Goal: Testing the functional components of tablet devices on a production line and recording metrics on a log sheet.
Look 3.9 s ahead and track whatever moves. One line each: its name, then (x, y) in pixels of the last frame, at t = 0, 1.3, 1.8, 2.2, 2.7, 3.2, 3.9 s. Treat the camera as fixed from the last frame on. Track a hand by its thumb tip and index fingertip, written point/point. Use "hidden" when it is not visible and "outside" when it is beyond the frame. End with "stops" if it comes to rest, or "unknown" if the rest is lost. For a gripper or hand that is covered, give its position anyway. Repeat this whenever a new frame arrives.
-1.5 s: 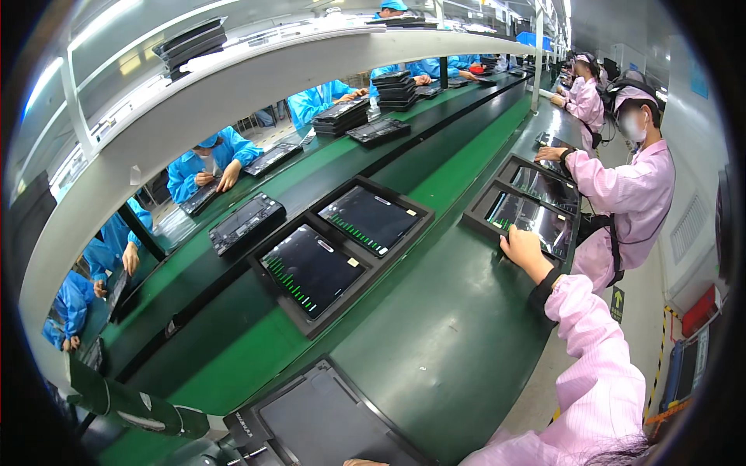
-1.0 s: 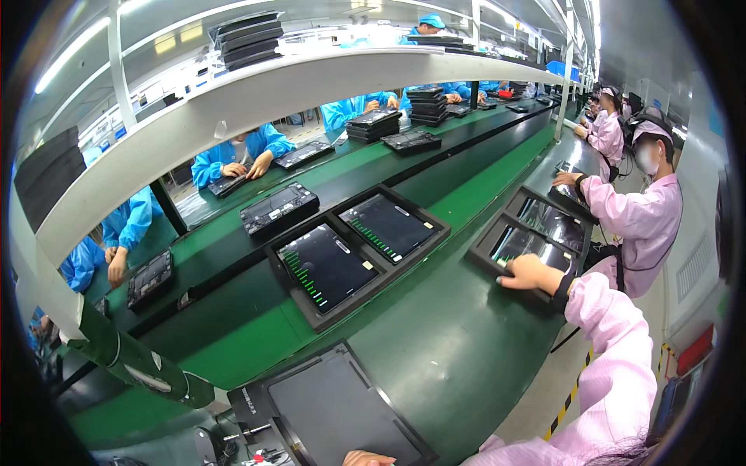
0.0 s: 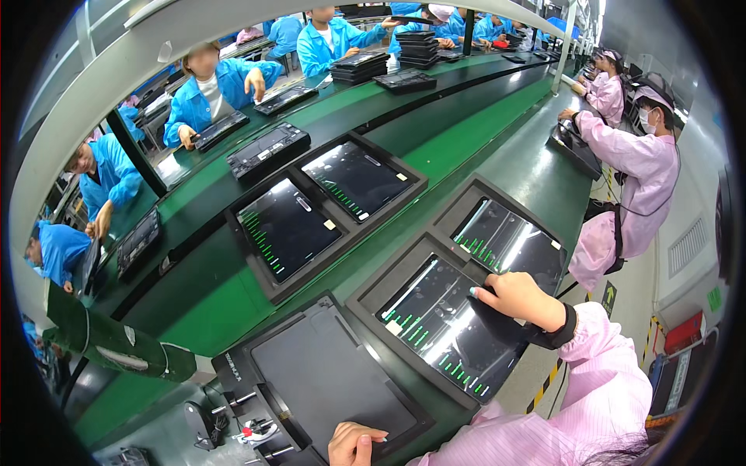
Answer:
black tablet with green test menu: (450, 327) (478, 304) (487, 301) (509, 300) (530, 297) (523, 311) (473, 339)
toggle clamp lever with red handle: (247, 432) (247, 432) (247, 432) (247, 432) (247, 432) (294, 443) (362, 448)
left hand: (370, 433)/(384, 434) (430, 423)/(439, 420) (474, 419)/(465, 418) (480, 403)/(479, 406) (577, 354)/(573, 341) (403, 465)/(418, 454) (402, 454)/(378, 449)
right hand: (476, 293)/(497, 292) (524, 262)/(501, 276) (546, 266)/(517, 268) (546, 264)/(520, 270) (547, 261)/(527, 261) (552, 248)/(528, 262) (520, 269)/(493, 294)

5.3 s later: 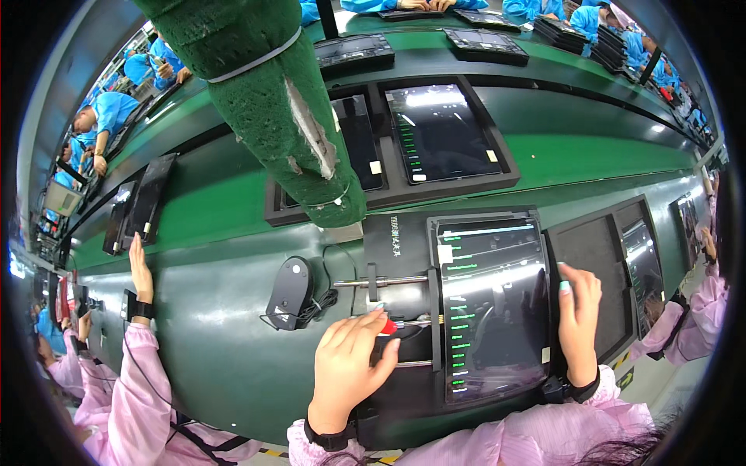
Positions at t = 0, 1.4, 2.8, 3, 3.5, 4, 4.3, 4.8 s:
black tablet with green test menu: (492, 311) (492, 311) (506, 305) (520, 305) (610, 292) (614, 294) (610, 295) (596, 299)
toggle clamp lever with red handle: (387, 327) hidden (334, 330) (335, 331) stops
left hand: (388, 341)/(382, 322) (393, 347)/(396, 317) (301, 330)/(322, 325) (348, 359)/(370, 320) (549, 308)/(573, 341) (580, 324)/(576, 331) (576, 319)/(570, 328) (550, 303)/(568, 291)
right hand: (564, 290)/(565, 270) (548, 306)/(550, 288) (571, 304)/(536, 299) (575, 317)/(543, 314) (657, 295)/(625, 285) (647, 290)/(617, 287) (644, 293)/(613, 288) (645, 292)/(610, 288)

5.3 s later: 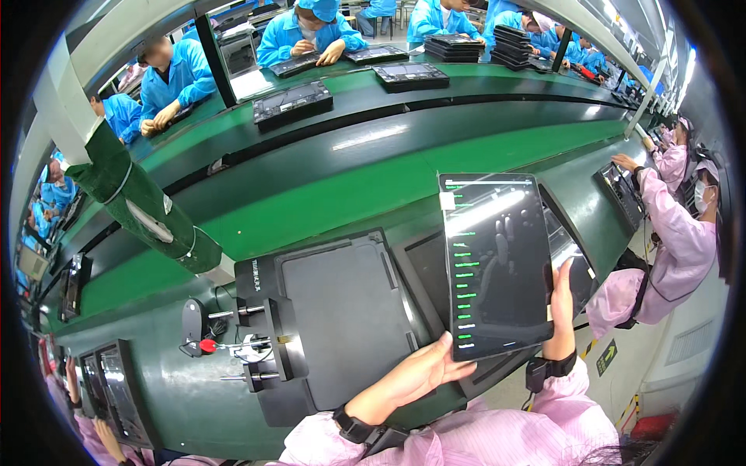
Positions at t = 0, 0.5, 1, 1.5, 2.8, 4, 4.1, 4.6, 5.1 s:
black tablet with green test menu: (497, 266) (490, 282) (472, 291) stops
black tablet with green test menu: (564, 256) (564, 256) (564, 256) (546, 262) (480, 244) (431, 272) (422, 280) (382, 318) (358, 324)
left hand: (446, 333)/(472, 340) (314, 362)/(354, 379) (303, 354)/(325, 366) (264, 351)/(279, 366) (401, 371)/(398, 350) (399, 367)/(396, 363) (313, 339)/(310, 336) (183, 328)/(180, 316) (209, 340)/(207, 322)
right hand: (567, 258)/(530, 257) (547, 251)/(521, 266) (552, 262)/(542, 250) (586, 247)/(585, 256) (573, 286)/(522, 274) (510, 296)/(468, 285) (502, 298)/(463, 290) (438, 319)/(419, 328) (423, 324)/(415, 301)

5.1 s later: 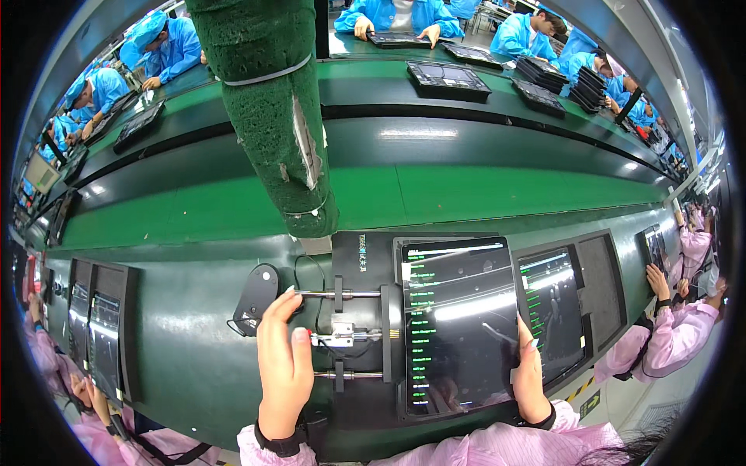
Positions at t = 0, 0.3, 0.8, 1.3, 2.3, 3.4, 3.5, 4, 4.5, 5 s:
black tablet with green test menu: (460, 326) (456, 329) (455, 327) (455, 327) (455, 327) (458, 320) (465, 317) (542, 323) (577, 302) (573, 302)
toggle clamp lever with red handle: (309, 337) (310, 335) hidden hidden (350, 340) (294, 335) stops
left hand: (298, 327)/(294, 301) (319, 338)/(297, 291) (376, 352)/(355, 300) (374, 350)/(358, 301) (297, 321)/(291, 293) (312, 341)/(316, 348) (330, 336)/(332, 334) (526, 357)/(528, 335) (535, 359)/(531, 366) (536, 351)/(529, 361)
right hand: (532, 336)/(517, 313) (511, 339)/(513, 314) (508, 340)/(513, 312) (508, 338)/(514, 310) (505, 344)/(512, 313) (527, 333)/(511, 319) (535, 332)/(516, 320) (596, 325)/(576, 313) (613, 316)/(601, 300) (598, 317)/(588, 307)

